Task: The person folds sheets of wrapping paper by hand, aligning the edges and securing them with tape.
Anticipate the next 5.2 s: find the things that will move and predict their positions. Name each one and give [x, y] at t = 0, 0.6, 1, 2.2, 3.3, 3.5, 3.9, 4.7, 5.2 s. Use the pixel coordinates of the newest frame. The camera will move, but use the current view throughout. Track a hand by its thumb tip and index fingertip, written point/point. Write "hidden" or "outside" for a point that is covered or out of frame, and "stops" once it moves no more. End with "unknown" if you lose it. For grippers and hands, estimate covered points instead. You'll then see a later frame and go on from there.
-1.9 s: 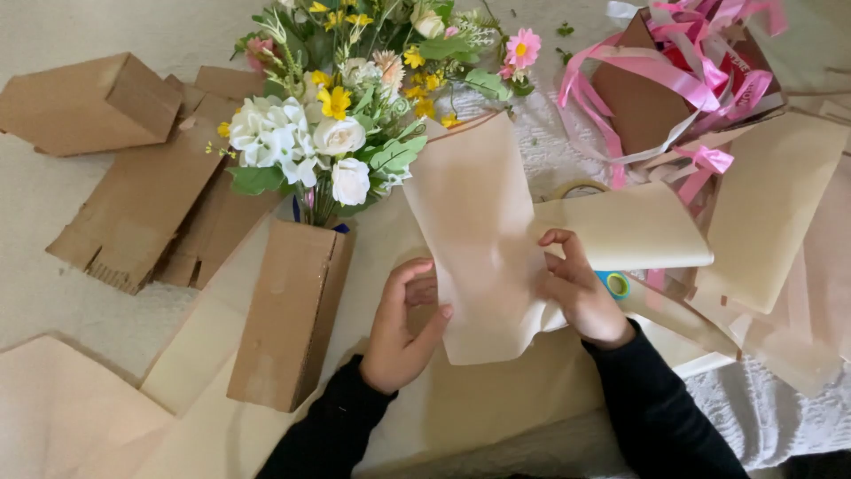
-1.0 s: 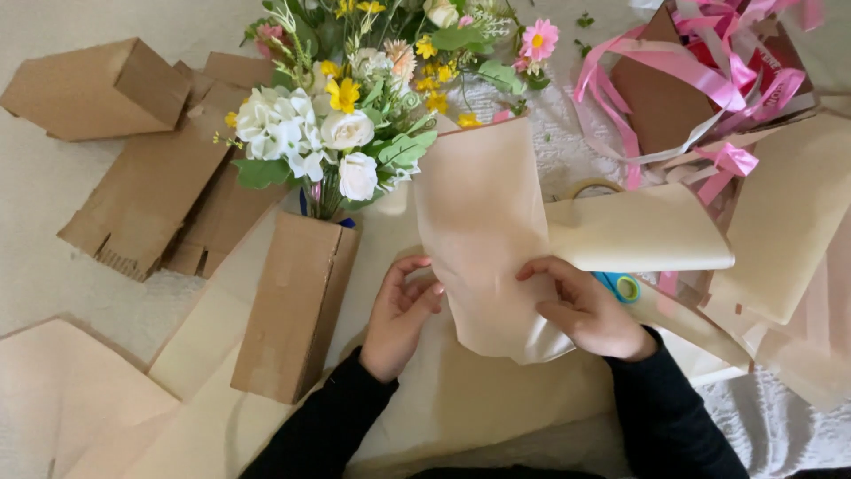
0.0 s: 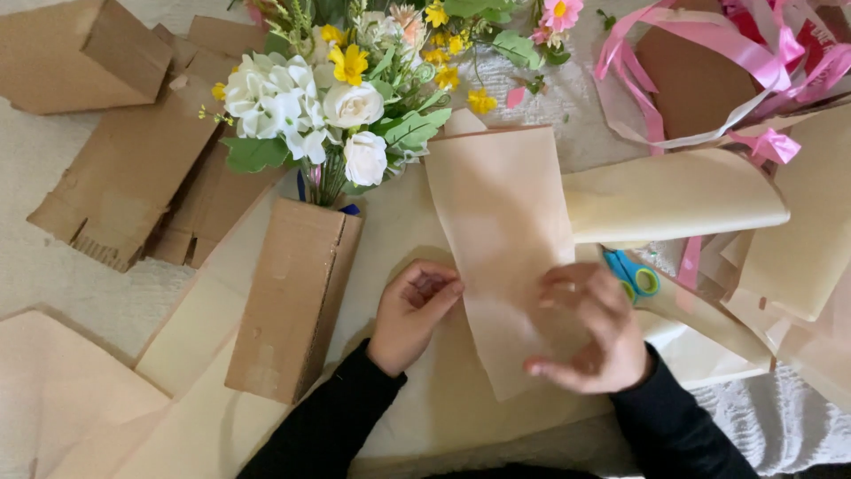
pale pink wrapping paper sheet: [505, 253] [505, 248] [513, 248] [491, 227] [491, 240] [495, 239] [508, 237] [511, 242] [516, 240]
left hand: [459, 287]/[454, 281] [419, 261]/[411, 266] [430, 285]/[458, 286] [501, 343]/[507, 317] [481, 339]/[512, 330] [479, 340]/[507, 333] [484, 340]/[501, 338] [486, 339]/[490, 342] [491, 339]/[497, 329]
right hand: [526, 367]/[542, 304] [556, 361]/[577, 376] [596, 348]/[598, 370] [550, 325]/[530, 307] [550, 322]/[539, 335] [551, 322]/[544, 338] [545, 322]/[531, 317] [512, 337]/[505, 327] [530, 322]/[531, 308]

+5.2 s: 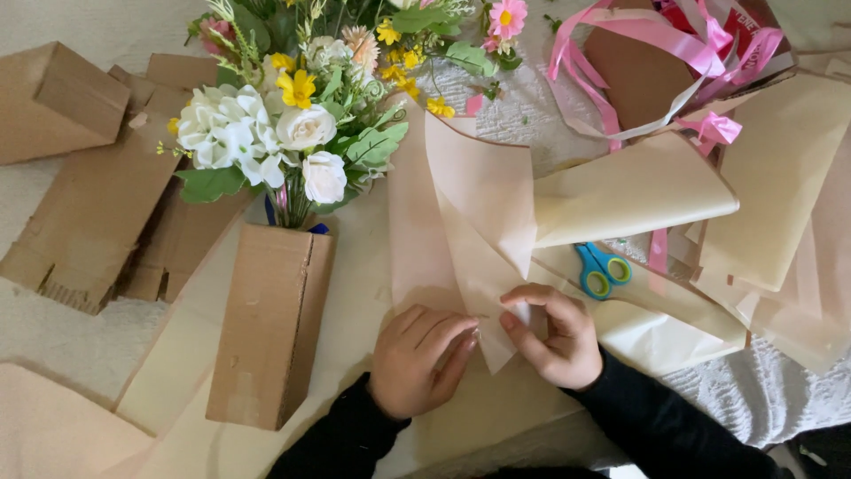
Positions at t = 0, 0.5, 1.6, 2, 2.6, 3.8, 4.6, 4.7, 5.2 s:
pale pink wrapping paper sheet: [487, 237] [495, 243] [515, 233] [607, 204] [465, 240] stops
small piece of tape: hidden hidden hidden hidden [499, 340] [496, 326] [511, 318] [511, 318] [500, 327]
left hand: [469, 334]/[474, 324] [478, 332]/[472, 335] [459, 369]/[466, 362] [465, 358]/[462, 364] [471, 359]/[482, 338] [480, 358]/[486, 328] [487, 360]/[492, 324] stops
right hand: [508, 315]/[507, 301] [498, 339]/[497, 323] [561, 280]/[583, 264] [637, 257]/[672, 234] [496, 372]/[485, 324] [509, 340]/[498, 306] [503, 330]/[512, 323] [503, 330]/[513, 323] [499, 354]/[505, 335]

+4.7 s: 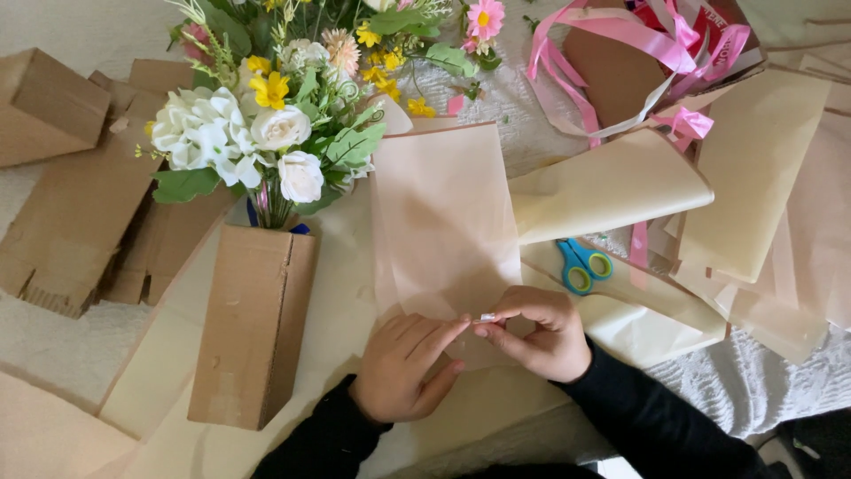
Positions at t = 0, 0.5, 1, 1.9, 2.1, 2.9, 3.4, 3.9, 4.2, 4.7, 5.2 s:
pale pink wrapping paper sheet: [394, 117] [394, 117] [394, 117] [394, 117] [394, 117] [394, 117] [394, 117] [394, 117] [394, 117] [384, 223] [401, 225]
small piece of tape: [487, 317] [475, 326] [469, 323] [482, 311] [478, 312] [479, 314] [576, 232] [586, 224] [567, 226] hidden hidden
left hand: [462, 360]/[466, 321] [464, 362]/[469, 325] [465, 361]/[468, 324] [465, 365]/[474, 324] [467, 366]/[475, 324] [469, 361]/[477, 318] [439, 330]/[430, 289] [430, 320]/[414, 286] [430, 318]/[411, 280] [406, 328]/[394, 270] [389, 291]/[385, 270]
right hand: [479, 329]/[488, 322] [474, 353]/[479, 334] [476, 337]/[479, 324] [486, 313]/[484, 313] [482, 314]/[482, 314] [489, 317]/[482, 312] [576, 238]/[585, 250] [588, 225]/[604, 218] [567, 233]/[573, 226] [479, 317]/[472, 271] [486, 301]/[476, 272]

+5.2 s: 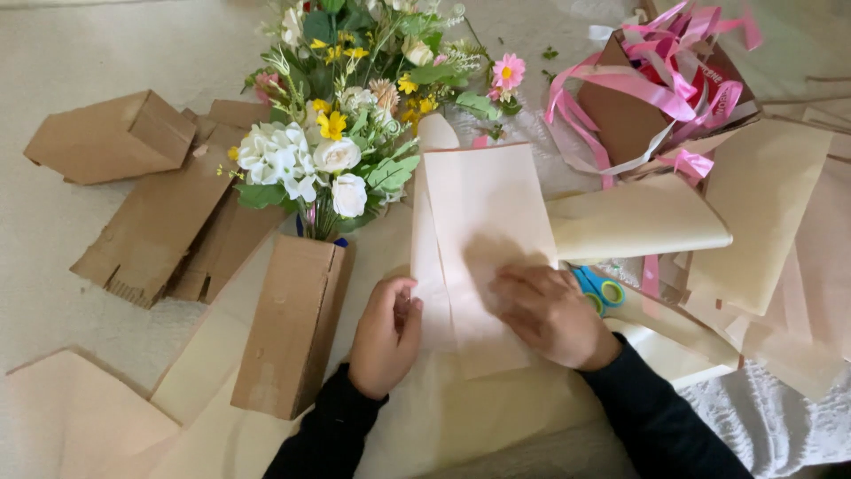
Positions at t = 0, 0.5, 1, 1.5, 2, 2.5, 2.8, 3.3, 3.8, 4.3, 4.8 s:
pale pink wrapping paper sheet: [428, 246] [411, 228] [486, 262] [474, 258] [475, 259] [482, 254] [475, 250] [548, 194] [530, 222] [459, 270] [479, 285]
left hand: [416, 301]/[413, 282] [378, 337]/[377, 359] [447, 328]/[450, 319] [433, 324]/[435, 307] [439, 331]/[434, 312] [441, 329]/[440, 307] [428, 316]/[427, 299] [397, 313]/[424, 319] [429, 349]/[426, 344] [451, 352]/[448, 350] [443, 341]/[434, 358]
right hand: [503, 317]/[495, 289] [494, 323]/[488, 318] [513, 314]/[495, 304] [522, 304]/[525, 282] [509, 318]/[539, 268] [509, 318]/[511, 312] [521, 310]/[542, 314] [564, 316]/[582, 325] [504, 359]/[530, 368] [468, 391]/[459, 363] [491, 347]/[490, 337]

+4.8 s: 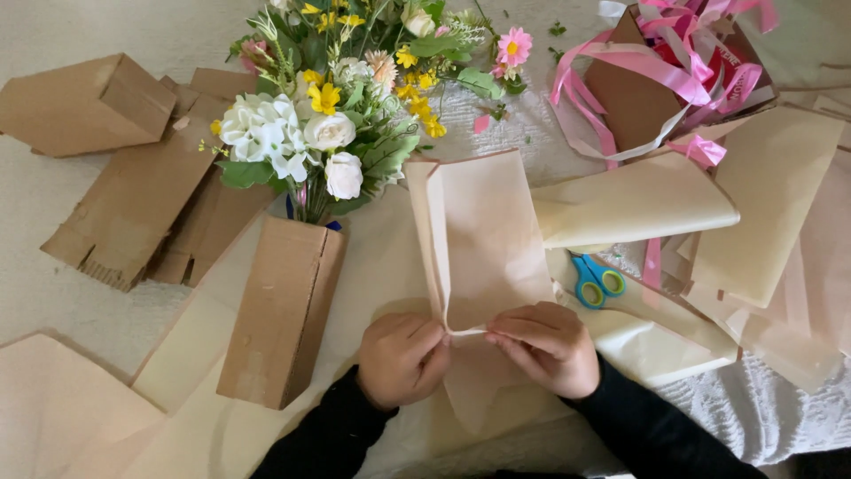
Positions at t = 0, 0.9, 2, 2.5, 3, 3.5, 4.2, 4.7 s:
pale pink wrapping paper sheet: [479, 273] [508, 297] [447, 261] [480, 264] [481, 262] [470, 257] [488, 289] [505, 308]
left hand: [441, 332]/[431, 349] [471, 376]/[474, 360] [410, 291]/[396, 325] [480, 349]/[467, 350] [465, 334]/[461, 348] [464, 334]/[461, 346] [440, 331]/[424, 347] [423, 305]/[423, 307]
right hand: [491, 338]/[491, 328] [478, 356]/[468, 346] [484, 344]/[480, 341] [473, 359]/[484, 349] [478, 352]/[488, 354] [481, 353]/[506, 363] [471, 360]/[451, 332] [488, 374]/[462, 329]

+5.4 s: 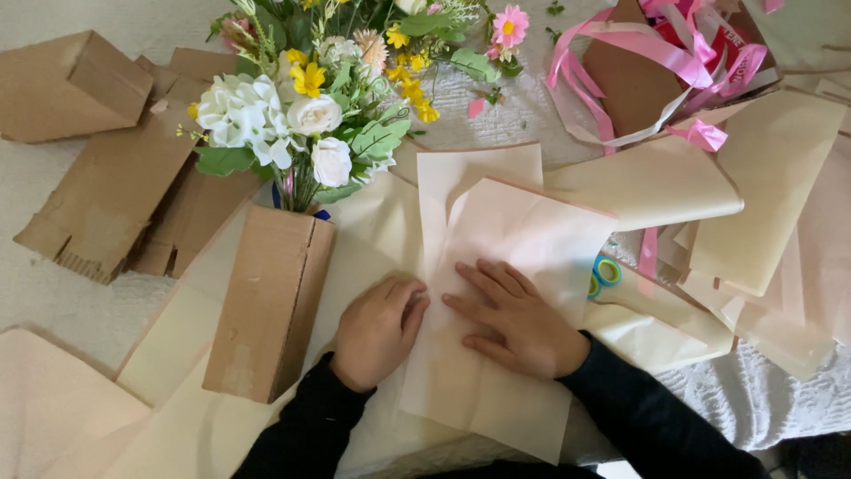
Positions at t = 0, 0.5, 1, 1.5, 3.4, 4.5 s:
folded cream wrapping paper sheet: [648, 184] [648, 184] [648, 184] [648, 184] [517, 279] hidden
left hand: [425, 300]/[422, 288] [426, 299]/[423, 297] [426, 304]/[434, 294] [427, 331]/[431, 326] [424, 315]/[425, 307] [678, 289]/[695, 293]
right hand: [465, 343]/[450, 303] [466, 346]/[445, 306] [465, 343]/[445, 292] [466, 338]/[445, 294] [541, 263]/[552, 249] outside

